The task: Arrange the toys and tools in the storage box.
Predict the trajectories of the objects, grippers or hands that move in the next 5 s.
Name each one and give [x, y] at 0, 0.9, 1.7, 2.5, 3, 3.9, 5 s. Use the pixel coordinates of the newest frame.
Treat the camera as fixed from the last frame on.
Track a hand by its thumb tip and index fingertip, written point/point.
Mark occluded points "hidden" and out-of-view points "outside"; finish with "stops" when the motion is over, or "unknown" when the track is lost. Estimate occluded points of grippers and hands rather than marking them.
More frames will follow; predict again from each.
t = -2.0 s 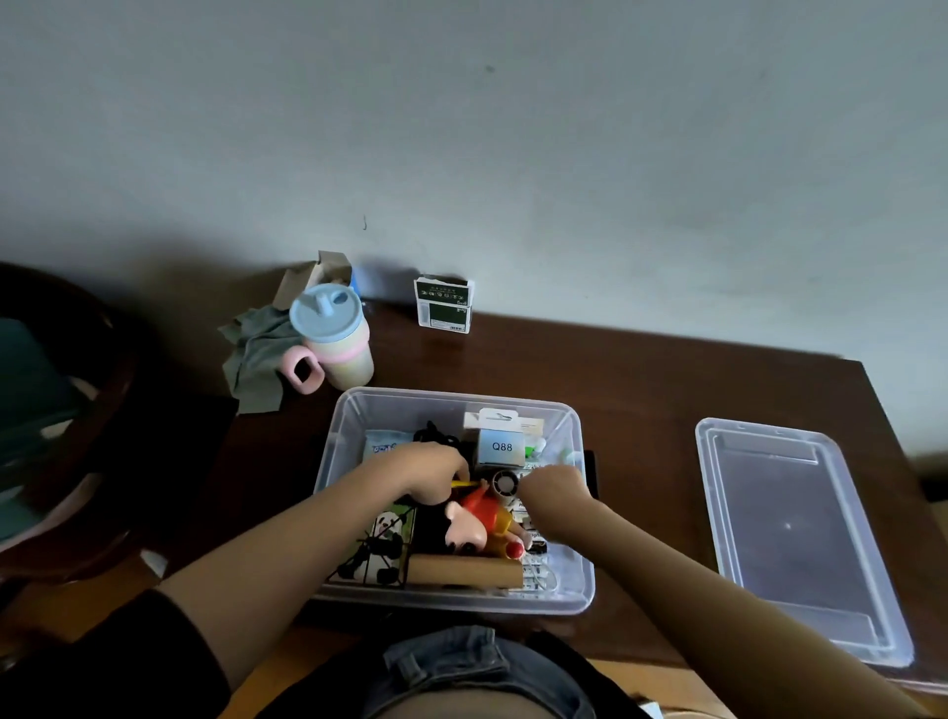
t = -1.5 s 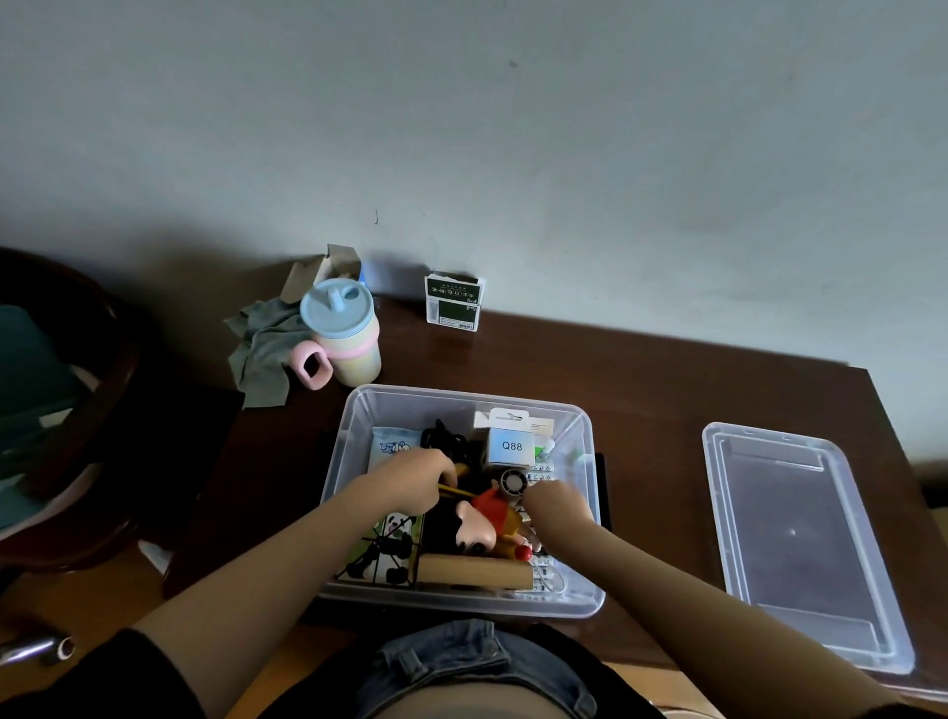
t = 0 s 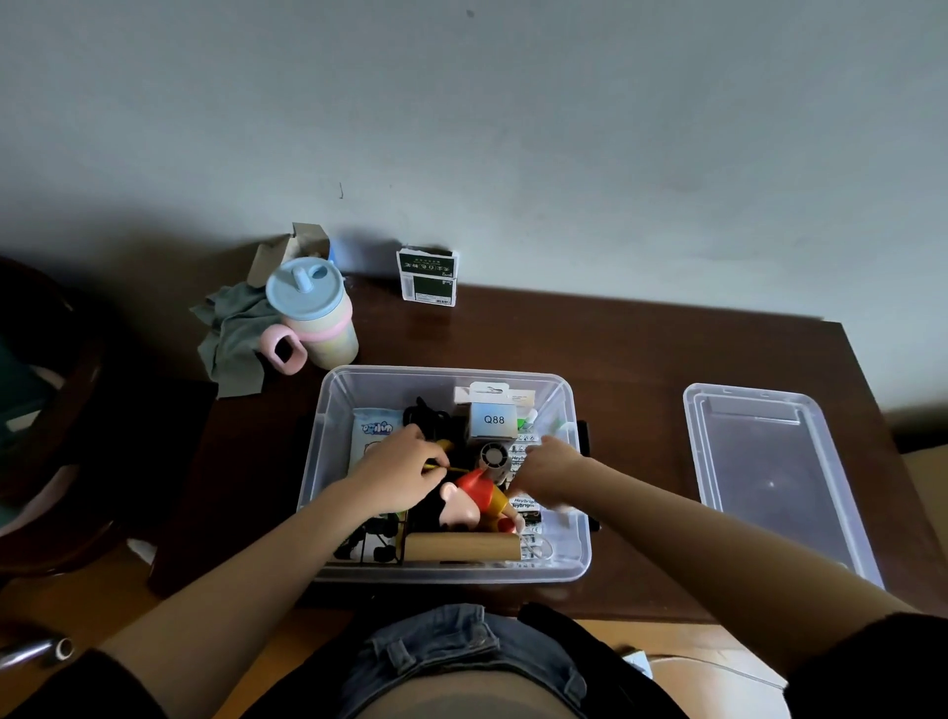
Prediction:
cartoon boy figurine in red shirt: [465, 503] [465, 503] [465, 503] [465, 503] [465, 503] [435, 427] hidden
yellow utility knife: hidden hidden [424, 419] [501, 403] [506, 454] [503, 394] [483, 495]
left hand: [444, 463]/[450, 459] [424, 461]/[427, 448] [428, 419]/[425, 429] [422, 420]/[421, 411] [407, 434]/[415, 413] [421, 392]/[432, 402] [408, 416]/[384, 379]
right hand: [534, 481]/[494, 484] [497, 442]/[512, 447] [435, 440]/[446, 440] [504, 428]/[512, 440] [504, 492]/[518, 483] [481, 452]/[514, 443] [461, 470]/[485, 473]

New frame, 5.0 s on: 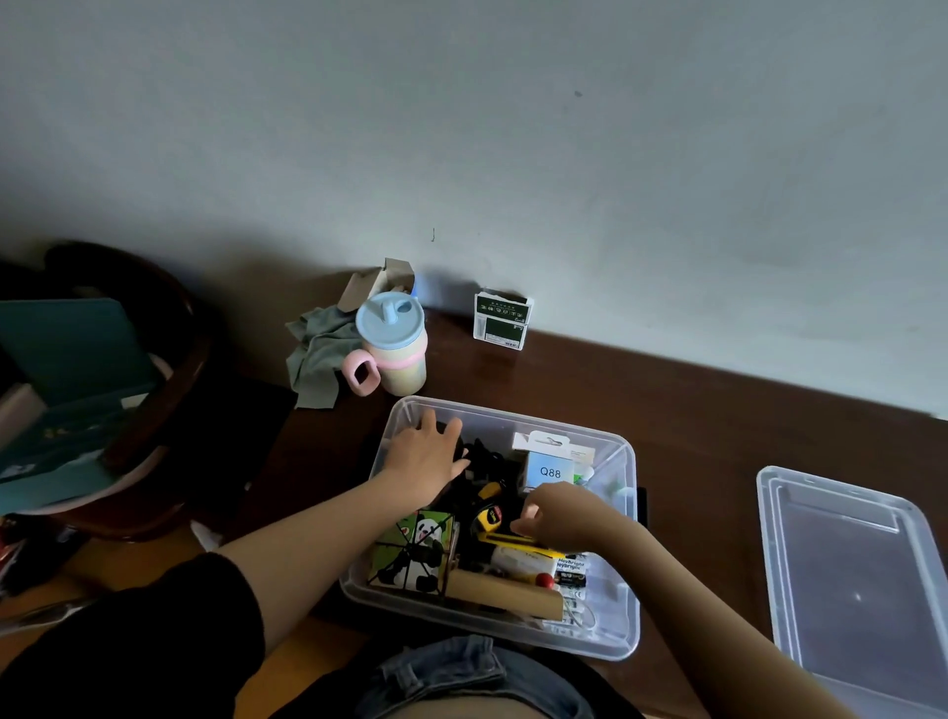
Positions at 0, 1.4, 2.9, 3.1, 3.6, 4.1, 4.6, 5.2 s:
yellow utility knife: [527, 547] [527, 547] [527, 547] [527, 547] [527, 547] [527, 547] [560, 555] [518, 564]
yellow and black tape measure: [489, 517] [496, 518] [408, 485] [416, 497] [431, 456] [441, 470] [451, 482] [451, 482]
coiled black cable: [471, 497] hidden [396, 496] [407, 502] [421, 457] [438, 468] [455, 479] [455, 479]
left hand: [466, 454]/[448, 414] [494, 511]/[471, 510] [412, 474]/[412, 410] [422, 481]/[427, 455] [423, 452]/[431, 408] [469, 478]/[491, 430] [510, 542]/[552, 544] [502, 542]/[525, 550]
right hand: [511, 518]/[534, 525] [560, 510]/[587, 536] [501, 523]/[511, 545] [499, 532]/[492, 543] [485, 526]/[494, 533] [595, 528]/[590, 524] [595, 536]/[593, 528] [590, 531]/[581, 530]

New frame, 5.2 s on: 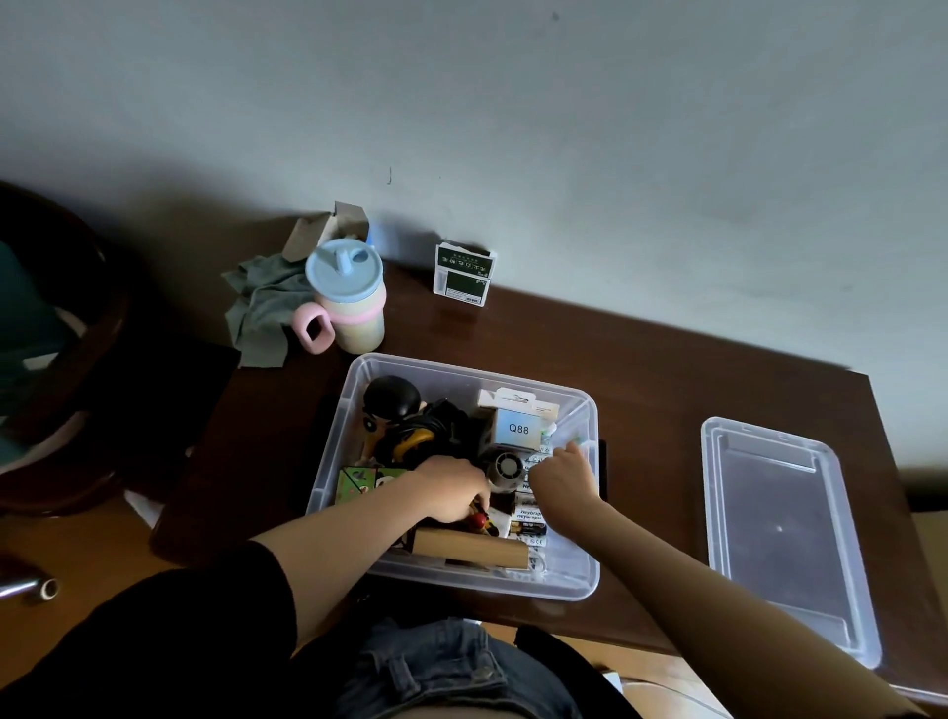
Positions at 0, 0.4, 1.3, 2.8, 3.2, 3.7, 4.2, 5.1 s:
yellow utility knife: [481, 517] [478, 518] [459, 468] [444, 489] [451, 490] hidden hidden [467, 505]
white glue bottle with red cap: [498, 523] [498, 523] [474, 511] [475, 504] [499, 505] hidden hidden hidden
left hand: [466, 497]/[488, 503] [473, 505]/[487, 505] [464, 457]/[461, 460] [451, 469]/[456, 462] [456, 470]/[464, 461] [490, 508]/[483, 492] [502, 519]/[475, 511] [466, 483]/[482, 473]
right hand: [551, 482]/[542, 482] [543, 491]/[536, 489] [490, 519]/[469, 500] [484, 505]/[519, 527] [512, 498]/[528, 506] [474, 529]/[507, 530] [481, 547]/[505, 511] [506, 522]/[513, 474]

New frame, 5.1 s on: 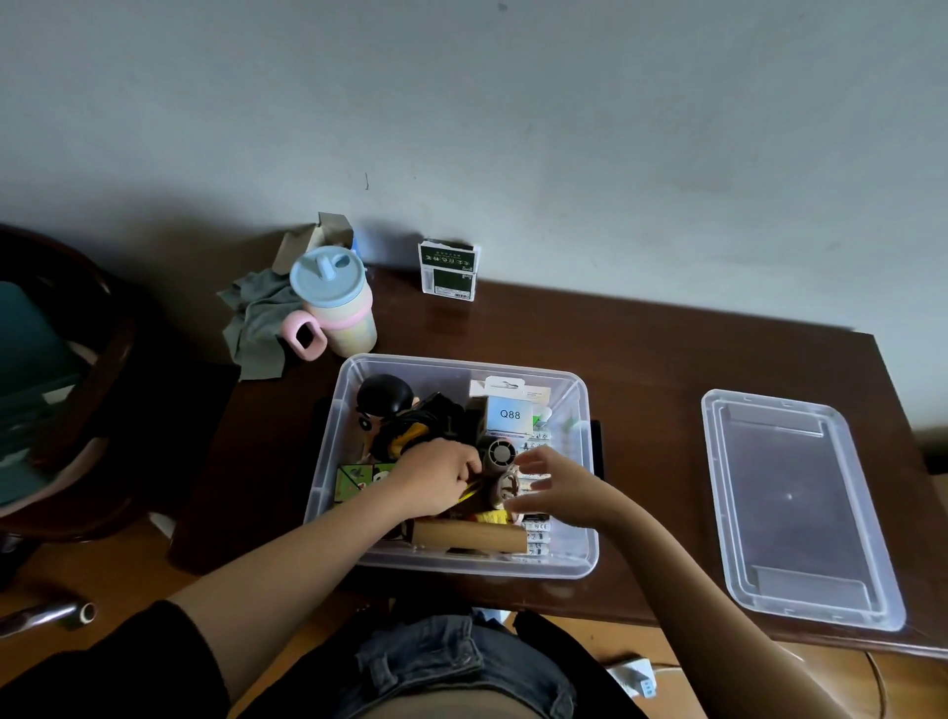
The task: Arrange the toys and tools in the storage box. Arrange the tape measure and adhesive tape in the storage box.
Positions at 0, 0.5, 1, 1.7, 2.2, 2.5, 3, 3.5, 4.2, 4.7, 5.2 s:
yellow and black tape measure: [407, 436] [408, 439] [403, 442] [407, 443] [367, 446] stops
coiled black cable: [412, 430] hidden hidden [398, 419] [355, 388] [347, 383] [406, 396] [336, 388] [322, 394] [298, 383] [333, 390]
black power adapter with cord: [449, 417] [449, 417] [449, 417] [449, 417] [433, 413] [425, 407] [424, 409] [422, 411] [422, 415] [429, 416] [484, 481]
left hand: [463, 473]/[480, 462] [413, 436]/[419, 422] [410, 440]/[415, 428] [410, 419]/[405, 408] [363, 390]/[366, 398] [367, 388]/[372, 397] [434, 402]/[428, 399] [348, 393]/[343, 403] [344, 397]/[341, 401] [327, 374]/[315, 386] [354, 399]/[346, 404]
right hand: [503, 507]/[509, 461] [507, 481]/[541, 493] [503, 484]/[519, 490] [485, 439]/[496, 454] [449, 441]/[449, 449] [442, 422]/[446, 430] [416, 436]/[410, 436] [432, 438]/[436, 426] [428, 438]/[437, 411] [440, 438]/[451, 426] [503, 496]/[504, 487]

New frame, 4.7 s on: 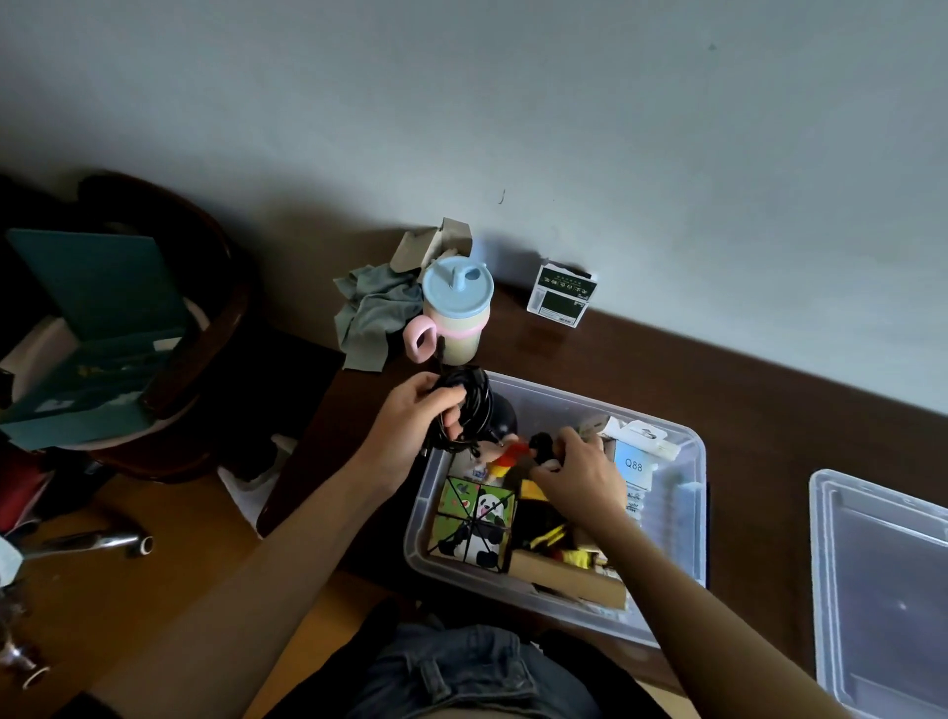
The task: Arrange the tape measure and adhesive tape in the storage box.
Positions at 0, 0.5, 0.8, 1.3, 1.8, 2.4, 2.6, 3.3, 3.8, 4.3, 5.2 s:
cartoon boy figurine in red shirt: [501, 442] [501, 442] [521, 455] [506, 429] stops
yellow and black tape measure: [535, 489] [535, 489] [535, 489] [535, 489] [535, 489] [520, 494] [537, 497] [573, 551] stops
coiled black cable: [464, 406] [541, 431] [545, 442] [452, 422] [470, 436] [523, 445] [592, 452] [673, 475] [644, 445] [641, 469] [611, 482]
black power adapter with cord: [544, 448] [599, 531] [614, 568] stops
left hand: [460, 390]/[451, 402] [476, 418]/[473, 424] [471, 405]/[465, 420] [437, 396]/[431, 418] [459, 419]/[457, 430] [486, 417]/[477, 433] [530, 422]/[530, 442] [561, 433]/[558, 449] [533, 410]/[534, 431] [567, 440]/[559, 459] [563, 464]/[548, 467]
right hand: [542, 469]/[556, 460] [610, 548]/[608, 537] [544, 463]/[553, 467] [498, 450]/[496, 424] [520, 453]/[504, 441] [533, 497]/[511, 487] [540, 500]/[529, 491] [576, 512]/[564, 526] [523, 519]/[520, 494] [566, 534]/[569, 538] [589, 521]/[573, 513]

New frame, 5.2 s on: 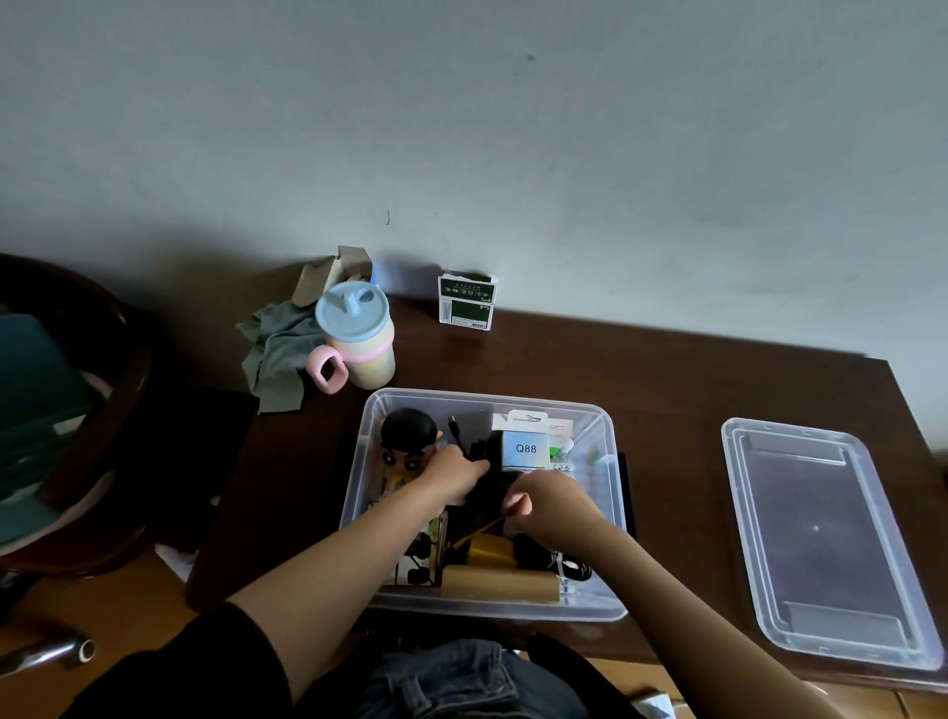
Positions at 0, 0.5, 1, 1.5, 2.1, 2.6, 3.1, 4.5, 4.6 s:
left hand: [488, 463]/[476, 469] [488, 506]/[470, 476] [480, 473]/[467, 466] [491, 462]/[486, 463] [475, 440]/[465, 456] [448, 465]/[459, 464] [512, 495]/[538, 482] [447, 481]/[441, 472] [445, 483]/[450, 492]
right hand: [514, 514]/[500, 509] [498, 503]/[494, 503] [507, 512]/[499, 513] [522, 519]/[514, 514] [587, 494]/[571, 485] [565, 511]/[544, 508] [573, 493]/[585, 486] [559, 538]/[570, 533] [565, 532]/[586, 536]

